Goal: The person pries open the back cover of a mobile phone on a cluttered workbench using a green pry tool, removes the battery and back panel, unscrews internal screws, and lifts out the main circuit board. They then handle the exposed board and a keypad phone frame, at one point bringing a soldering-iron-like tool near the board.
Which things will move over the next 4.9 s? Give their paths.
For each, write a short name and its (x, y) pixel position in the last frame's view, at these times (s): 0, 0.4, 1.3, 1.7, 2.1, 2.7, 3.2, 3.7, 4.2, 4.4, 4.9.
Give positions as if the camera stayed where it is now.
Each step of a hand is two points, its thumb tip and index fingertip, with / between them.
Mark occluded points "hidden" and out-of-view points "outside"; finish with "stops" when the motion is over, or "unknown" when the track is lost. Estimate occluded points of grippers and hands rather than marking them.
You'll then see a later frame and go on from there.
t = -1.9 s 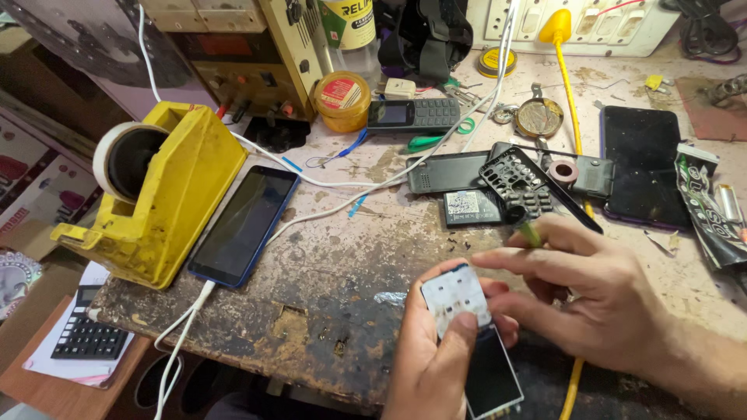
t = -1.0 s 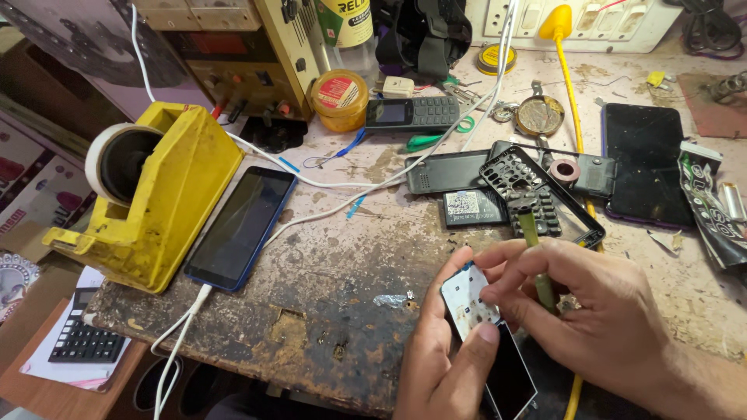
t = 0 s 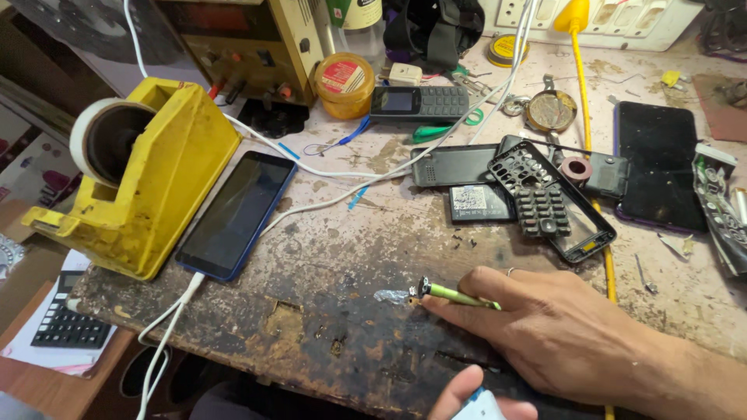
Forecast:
blue phone circuit board with screen: (481, 409) (493, 396) (504, 326) (506, 327) (487, 332) (437, 350) (442, 325) (491, 344) (463, 359) stops
green screwdriver: (465, 299) (506, 221) (544, 248) (536, 258) (503, 284) (597, 136) (592, 174) (603, 177) stops
black keypad phone front frame: (550, 201) (543, 185) (544, 194) stops
black rubber keypad: (542, 212) (539, 193) (545, 206) stops
left hand: (460, 388)/(469, 363) (481, 412)/(491, 354) (493, 302)/(488, 247) (492, 306)/(487, 255) (458, 300)/(474, 247) (574, 375)/(586, 322) (518, 381)/(521, 326) (519, 394)/(509, 330) (416, 292)/(411, 276) (413, 268)/(404, 264) (413, 250)/(422, 235)
right hand: (489, 348)/(436, 300) (523, 265)/(486, 224) (512, 279)/(526, 264) (506, 283)/(517, 264) (521, 306)/(522, 308) (537, 210)/(567, 145) (549, 189)/(579, 132) (555, 190)/(585, 132) (567, 175)/(609, 123) (589, 169)/(630, 130) (688, 136)/outside

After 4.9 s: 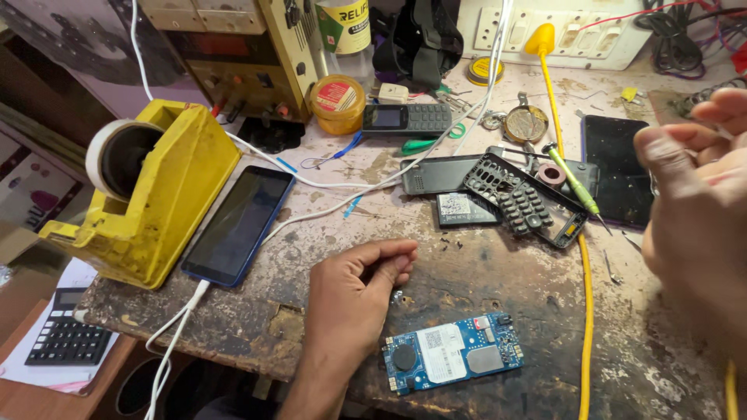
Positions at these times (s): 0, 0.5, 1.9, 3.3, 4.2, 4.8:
left hand: (406, 256)/(414, 241) (411, 261)/(414, 251) (426, 277)/(428, 263) (436, 294)/(443, 280) stops

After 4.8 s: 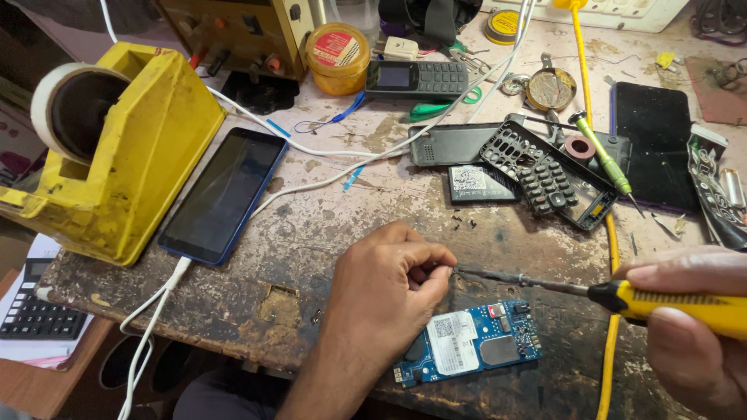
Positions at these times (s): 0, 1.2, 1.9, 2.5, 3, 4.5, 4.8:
right hand: (659, 305)/(651, 266) (648, 315)/(649, 277) (650, 312)/(638, 275) (653, 309)/(648, 275) stops

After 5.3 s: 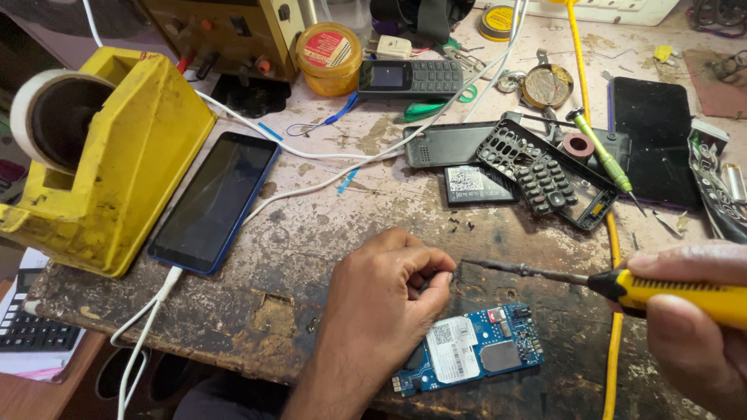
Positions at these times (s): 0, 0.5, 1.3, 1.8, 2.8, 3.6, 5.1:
yellow soldering iron: (636, 289) (638, 293) (646, 287) (705, 262) hidden hidden hidden
tiny metal phone component: (452, 273) (452, 274) (453, 274) (450, 277) hidden (503, 313) (508, 314)
left hand: (446, 279)/(448, 268) (446, 280)/(448, 270) (447, 280)/(450, 269) (445, 280)/(446, 272) (421, 269)/(425, 250) (496, 312)/(464, 259) (499, 318)/(469, 251)
right hand: (670, 295)/(657, 262) (680, 297)/(656, 262) (681, 283)/(658, 266) (685, 267)/(672, 248) (728, 145)/(721, 140) (532, 325)/(518, 299) (535, 330)/(529, 305)

